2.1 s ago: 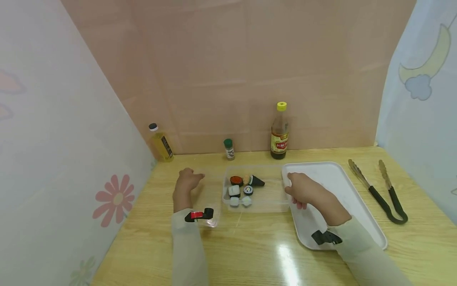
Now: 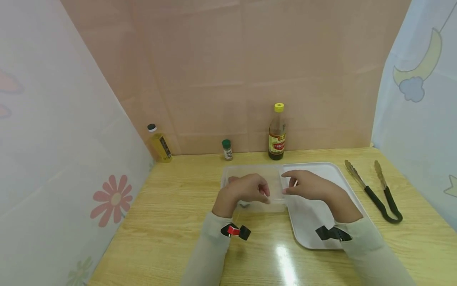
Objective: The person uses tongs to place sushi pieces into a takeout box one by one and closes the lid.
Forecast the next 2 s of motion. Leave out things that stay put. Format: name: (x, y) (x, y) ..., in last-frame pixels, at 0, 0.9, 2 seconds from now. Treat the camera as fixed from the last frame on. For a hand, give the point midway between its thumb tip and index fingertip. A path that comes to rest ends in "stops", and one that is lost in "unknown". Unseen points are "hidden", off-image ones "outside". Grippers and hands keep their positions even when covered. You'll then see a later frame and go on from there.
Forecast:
left hand: (271, 201) (249, 177) (248, 176)
right hand: (285, 185) (270, 181) (270, 180)

